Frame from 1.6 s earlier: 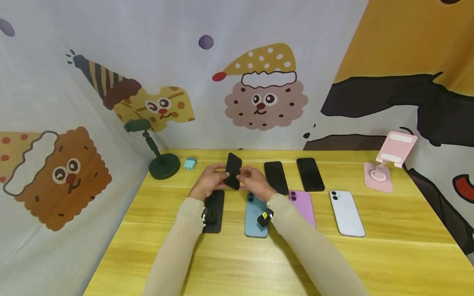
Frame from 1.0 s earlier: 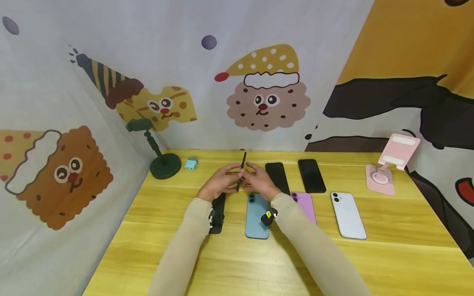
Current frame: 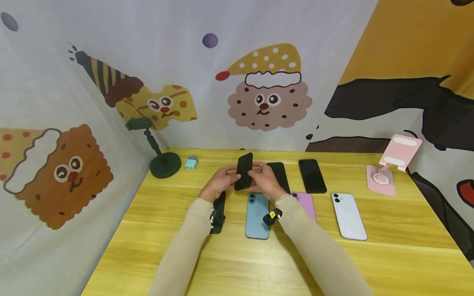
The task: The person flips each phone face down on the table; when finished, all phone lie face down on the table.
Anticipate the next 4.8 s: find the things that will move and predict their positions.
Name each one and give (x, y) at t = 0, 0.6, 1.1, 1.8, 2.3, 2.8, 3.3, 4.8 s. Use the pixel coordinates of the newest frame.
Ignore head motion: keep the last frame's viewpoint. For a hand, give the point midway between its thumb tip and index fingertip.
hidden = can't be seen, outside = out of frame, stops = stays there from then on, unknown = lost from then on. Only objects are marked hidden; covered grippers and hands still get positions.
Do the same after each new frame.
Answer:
left hand: (241, 172) (236, 170) (234, 175) (232, 175) (230, 171) (246, 168) (263, 170) (271, 166)
right hand: (251, 168) (250, 167) (248, 171) (249, 174) (249, 176) (261, 171) (285, 161) (283, 166)

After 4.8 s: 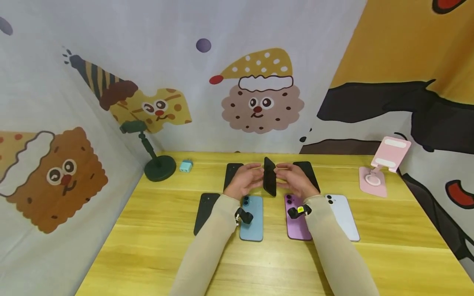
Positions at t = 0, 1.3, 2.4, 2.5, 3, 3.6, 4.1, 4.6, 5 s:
left hand: (265, 168) (270, 172) (267, 173) (267, 174) (267, 174) (265, 173) (266, 174) (279, 168) (293, 172)
right hand: (277, 168) (280, 166) (283, 169) (283, 170) (283, 171) (282, 173) (284, 171) (297, 165) (311, 163)

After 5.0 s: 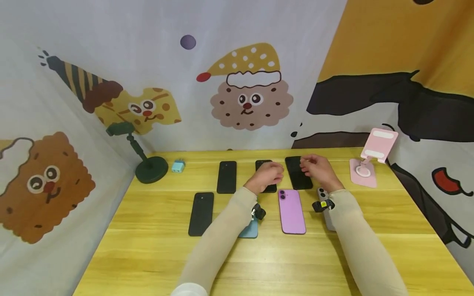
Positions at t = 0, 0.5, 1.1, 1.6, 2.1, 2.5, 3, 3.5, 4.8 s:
black phone: (298, 173) (298, 173) (300, 170) (306, 168) (305, 169) (304, 169) (306, 166) (308, 165) (303, 171)
left hand: (285, 168) (294, 170) (295, 165) (302, 163) (309, 173) (313, 174) (307, 170) (302, 169) (296, 171)
right hand: (303, 159) (310, 165) (310, 164) (309, 164) (311, 160) (311, 162) (317, 161) (320, 161) (314, 171)

